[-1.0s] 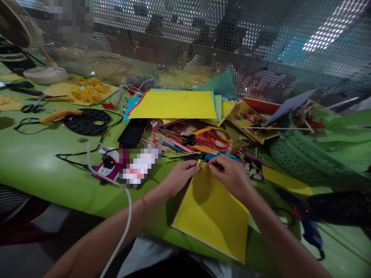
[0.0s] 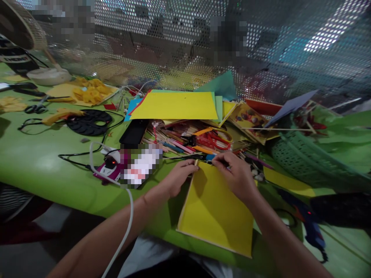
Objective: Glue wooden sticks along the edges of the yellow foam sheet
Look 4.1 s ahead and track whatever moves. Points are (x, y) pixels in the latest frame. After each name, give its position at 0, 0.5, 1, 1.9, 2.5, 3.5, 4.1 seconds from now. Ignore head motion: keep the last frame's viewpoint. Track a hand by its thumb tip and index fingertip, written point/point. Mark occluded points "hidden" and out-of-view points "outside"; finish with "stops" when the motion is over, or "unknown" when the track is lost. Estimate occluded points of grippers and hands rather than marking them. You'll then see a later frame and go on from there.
left hand: (202, 170)/(201, 169) (205, 173)/(205, 174) (205, 175)/(205, 176) (203, 174)/(202, 175) (202, 171)/(204, 171) (199, 170)/(200, 169) (201, 171)/(202, 169)
right hand: (215, 161)/(214, 164) (210, 167)/(209, 168) (211, 169)/(209, 171) (212, 165)/(210, 168) (214, 162)/(214, 166) (222, 157)/(221, 160) (212, 167)/(210, 166)

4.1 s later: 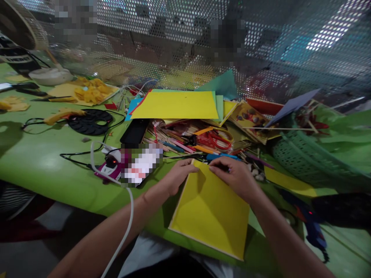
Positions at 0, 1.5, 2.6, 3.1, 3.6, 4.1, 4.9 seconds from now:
left hand: (201, 171)/(202, 169) (204, 176)/(205, 176) stops

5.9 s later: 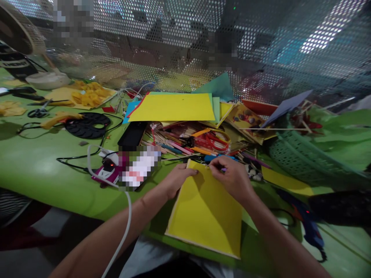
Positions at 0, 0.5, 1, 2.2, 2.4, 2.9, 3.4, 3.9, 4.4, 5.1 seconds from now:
right hand: (213, 166)/(211, 169) (216, 163)/(215, 166) (217, 161)/(217, 164) (209, 169)/(212, 170) (211, 169)/(212, 172) (215, 167)/(212, 170) (216, 165)/(213, 169) (226, 157)/(227, 162) (213, 168)/(214, 171) (215, 168)/(212, 170)

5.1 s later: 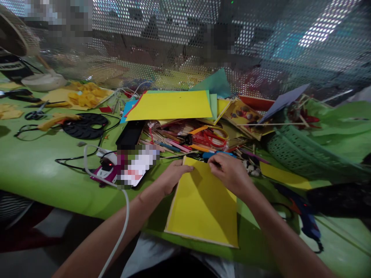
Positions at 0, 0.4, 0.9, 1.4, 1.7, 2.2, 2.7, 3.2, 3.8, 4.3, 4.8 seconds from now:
left hand: (195, 169)/(198, 170) (194, 168)/(196, 168) (196, 169)/(198, 169) (195, 168)/(198, 167) (194, 168)/(197, 167) (193, 167)/(195, 166) (195, 169)/(197, 168) (194, 168)/(196, 168) (194, 167)/(196, 166) (195, 161)/(197, 157) (198, 170)/(198, 173)

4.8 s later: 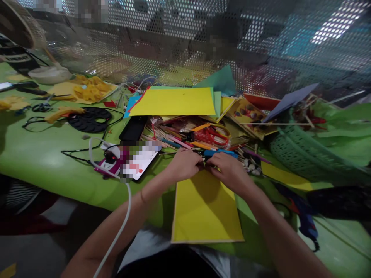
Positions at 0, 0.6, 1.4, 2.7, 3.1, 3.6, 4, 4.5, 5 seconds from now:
yellow foam sheet edged with wooden sticks: (207, 203) (203, 201) (207, 199) (227, 160) (228, 165) (227, 166) (230, 168) stops
left hand: (199, 166)/(199, 169) (194, 166)/(194, 170) (198, 165)/(199, 168) (195, 148)/(192, 152) (190, 151)/(191, 156) (191, 153)/(191, 158) (193, 152)/(193, 159) stops
right hand: (209, 166)/(209, 168) (206, 167)/(203, 168) (220, 154)/(219, 158) (239, 157)/(241, 152) (238, 159)/(238, 154) (238, 159)/(237, 154) (242, 158)/(241, 154) stops

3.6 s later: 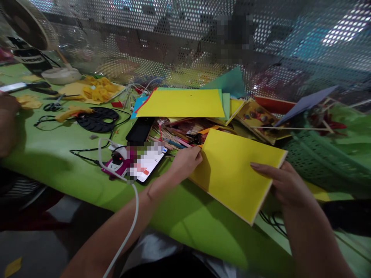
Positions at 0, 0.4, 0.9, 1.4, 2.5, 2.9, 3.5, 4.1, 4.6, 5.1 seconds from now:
left hand: (198, 156)/(198, 161) (201, 155)/(201, 162) (202, 156)/(201, 160) (202, 154)/(201, 160) (198, 154)/(199, 158) (204, 149)/(201, 155) (197, 150)/(198, 156) (203, 149)/(201, 152) (197, 153)/(198, 155) (197, 151)/(199, 153)
right hand: (250, 164)/(249, 159) (256, 164)/(254, 160) (254, 165)/(251, 159) (255, 164)/(252, 158) (251, 163)/(248, 157) (258, 162)/(256, 158) (253, 161)/(247, 156) (250, 163)/(249, 158) (245, 166)/(243, 160) (245, 165)/(243, 159)

